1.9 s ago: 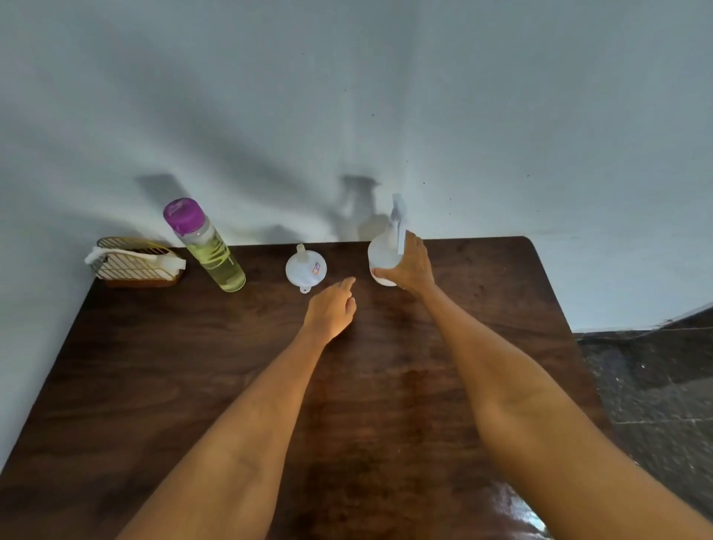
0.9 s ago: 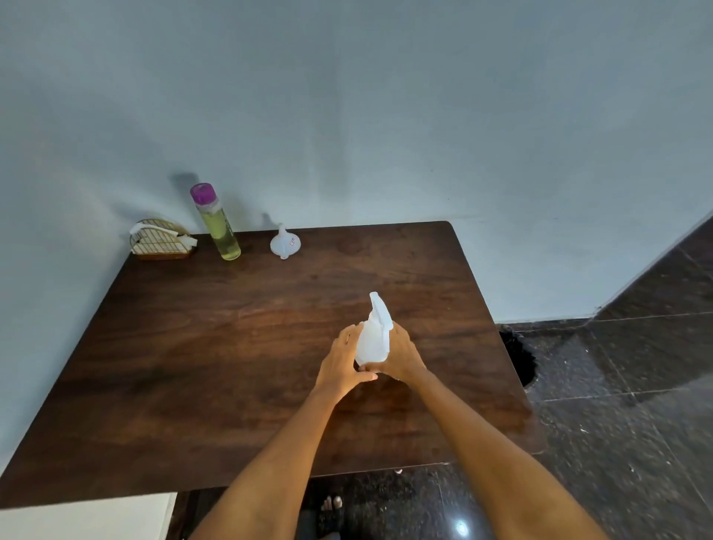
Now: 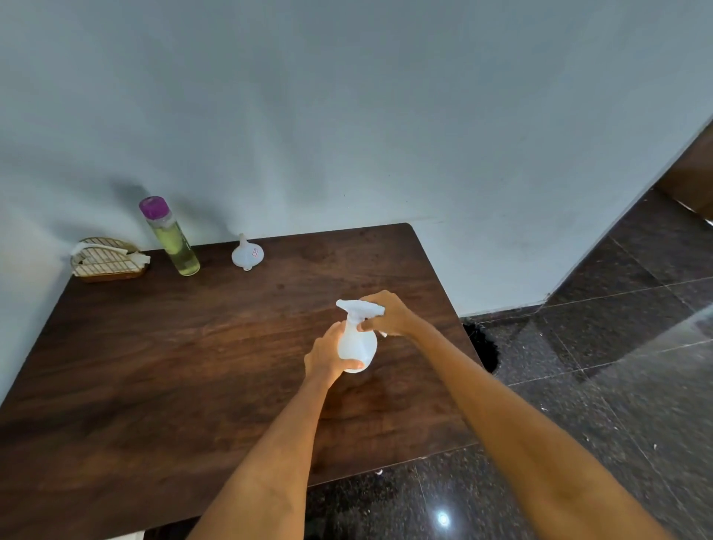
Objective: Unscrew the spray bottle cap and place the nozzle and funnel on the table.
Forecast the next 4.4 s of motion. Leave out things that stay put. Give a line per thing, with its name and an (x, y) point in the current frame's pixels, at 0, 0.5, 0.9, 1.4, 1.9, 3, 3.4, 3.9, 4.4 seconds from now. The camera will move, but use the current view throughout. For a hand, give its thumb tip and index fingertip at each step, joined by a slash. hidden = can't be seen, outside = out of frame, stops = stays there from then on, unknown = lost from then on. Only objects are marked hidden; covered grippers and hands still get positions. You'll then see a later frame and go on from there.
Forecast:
white spray nozzle with tube: (360, 310) (362, 308) (362, 309) (357, 300) (354, 297) (372, 222) (421, 185) (458, 213) (450, 223)
left hand: (364, 359)/(343, 323) (362, 360)/(342, 323) (354, 338)/(344, 326) (361, 357)/(343, 324) (359, 358)/(339, 322) (366, 336)/(343, 314) stops
right hand: (357, 325)/(355, 313) (368, 317)/(378, 318) (335, 314)/(379, 312) (340, 319)/(355, 303) (343, 313)/(355, 305) (371, 247)/(372, 239) (403, 213)/(408, 203) (433, 234)/(440, 228) (431, 243)/(437, 241)

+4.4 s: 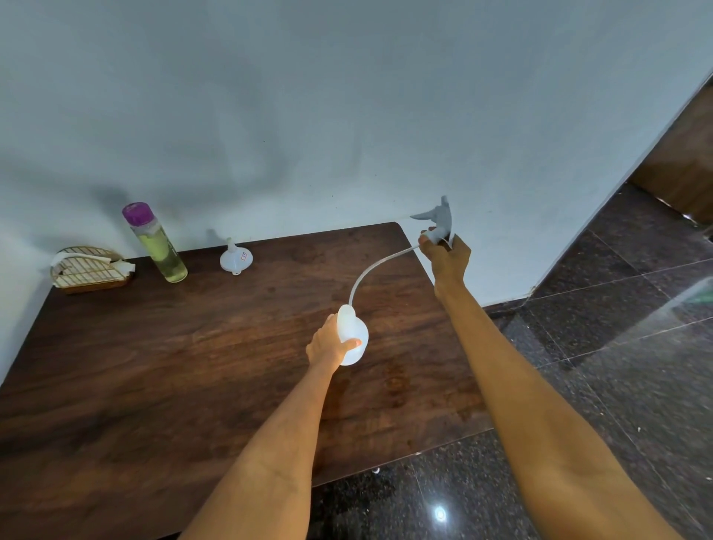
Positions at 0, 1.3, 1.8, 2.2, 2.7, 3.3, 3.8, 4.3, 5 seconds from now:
white spray nozzle with tube: (439, 220) (406, 320) (401, 318) (407, 319) stops
white plastic funnel: (235, 258) (235, 258) (235, 258) (235, 258) (235, 258) (229, 256) (217, 267) (243, 285) (311, 280)
left hand: (361, 336)/(336, 315) (360, 342)/(336, 315) (361, 345)/(333, 316) (308, 385)/(292, 364) (210, 367)/(203, 350) (190, 291)/(193, 280) (197, 296)/(202, 301) (241, 311)/(251, 309) (284, 290)/(288, 287)
right hand: (421, 241)/(427, 239) (397, 338)/(412, 330) (398, 319)/(405, 315) (330, 375)/(338, 378) (239, 337)/(247, 334) (216, 266)/(244, 242) (205, 278)/(235, 258) (225, 309)/(272, 270) (338, 244)/(341, 246)

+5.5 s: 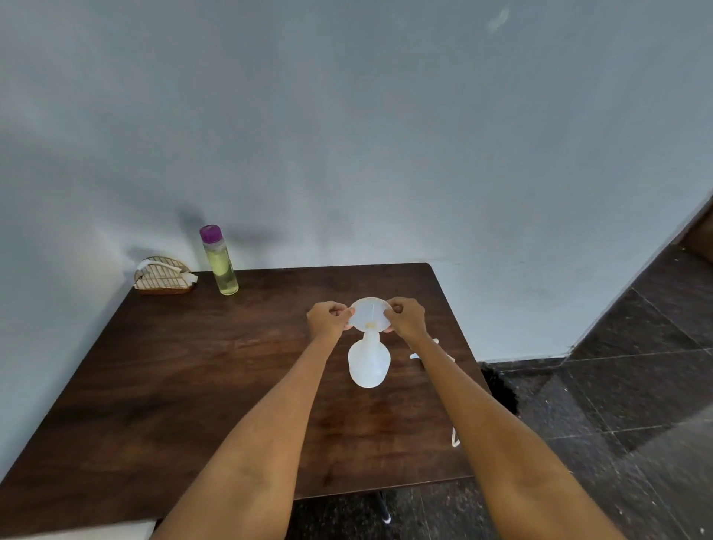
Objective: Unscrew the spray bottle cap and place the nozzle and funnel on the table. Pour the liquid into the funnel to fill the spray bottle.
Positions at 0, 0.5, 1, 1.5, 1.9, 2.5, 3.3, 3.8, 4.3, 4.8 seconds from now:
white spray bottle body: (369, 362) (368, 363) (349, 368) stops
white plastic funnel: (370, 314) (371, 319) (353, 324) stops
clear bottle of yellow liquid: (221, 268) (221, 268) (221, 268) (221, 268) (221, 268) (221, 268) (230, 306) (251, 367) (250, 367) (259, 371)
purple bottle cap: (211, 234) (211, 234) (211, 234) (211, 234) (211, 234) (211, 234) (224, 269) (244, 325) (237, 331) (239, 333)
left hand: (350, 308)/(346, 310) (349, 316)/(344, 313) (330, 317)/(327, 315) (311, 328)/(318, 341) (256, 394)/(257, 390) (189, 322)/(184, 317) (209, 325)/(204, 315) (243, 374)/(229, 348) (260, 361)/(244, 343) (267, 362)/(250, 344)
right hand: (386, 309)/(385, 306) (367, 370)/(377, 340) (340, 378)/(357, 347) (349, 386)/(379, 361) (284, 385)/(294, 383) (209, 278)/(229, 266) (207, 285)/(228, 273) (225, 349)/(249, 327) (214, 354)/(247, 322) (226, 338)/(252, 329)

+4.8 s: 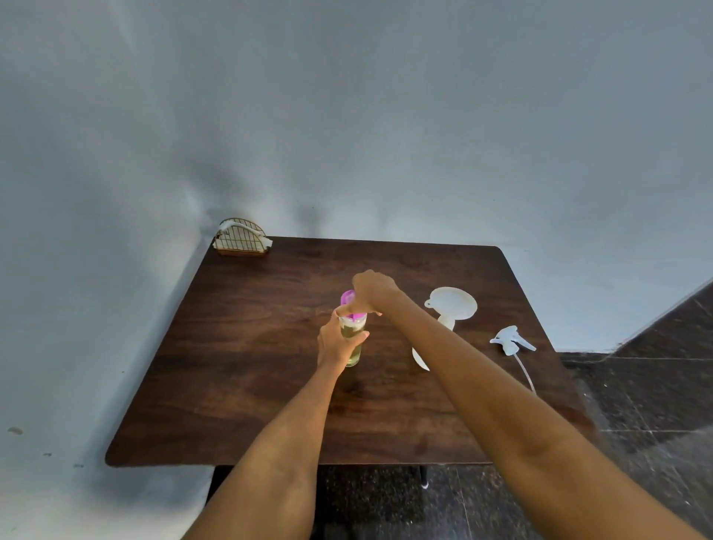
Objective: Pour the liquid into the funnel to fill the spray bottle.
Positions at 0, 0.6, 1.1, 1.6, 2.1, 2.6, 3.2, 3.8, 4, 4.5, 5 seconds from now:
clear bottle of yellow liquid: (352, 340) (350, 339) (352, 338) (352, 338) (352, 337) (351, 329) (346, 325) (342, 324) (343, 325) (361, 343) (440, 364)
purple bottle cap: (351, 303) (351, 304) (354, 305) (351, 303) (348, 298) (363, 287) (538, 324) (556, 399) (563, 403) stops
left hand: (370, 333)/(348, 313) (368, 337)/(347, 317) (369, 337)/(348, 319) (369, 337)/(347, 317) (369, 337)/(347, 316) (369, 336)/(346, 314) (371, 335)/(342, 326) (363, 335)/(338, 327) (363, 336)/(339, 326) (379, 355)/(359, 340) (454, 372)/(433, 351)
right hand: (337, 307)/(360, 300) (334, 303)/(353, 285) (345, 301)/(337, 292) (344, 307)/(356, 297) (356, 302)/(342, 289) (362, 307)/(356, 270) (513, 328)/(531, 317) (551, 411)/(555, 387) (560, 362)/(565, 342) (411, 333)/(420, 312) (429, 356)/(434, 350)

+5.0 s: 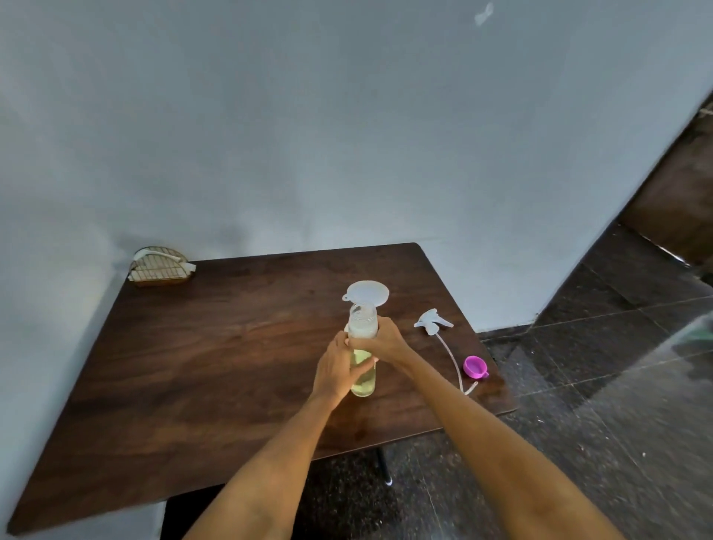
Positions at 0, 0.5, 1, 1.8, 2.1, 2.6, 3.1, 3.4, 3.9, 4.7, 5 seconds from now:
clear bottle of yellow liquid: (363, 352) (419, 310) (420, 297) (415, 299) (410, 294) (417, 291) (423, 289) stops
left hand: (374, 356)/(354, 342) (336, 287)/(335, 308) (354, 302)/(351, 304) (355, 295)/(350, 297) (349, 296)/(344, 298) stops
right hand: (348, 345)/(353, 339) (400, 305)/(405, 296) (396, 299)/(399, 285) (393, 308)/(394, 289) (393, 308)/(392, 286) (396, 308)/(395, 288) (400, 309)/(397, 289) stops

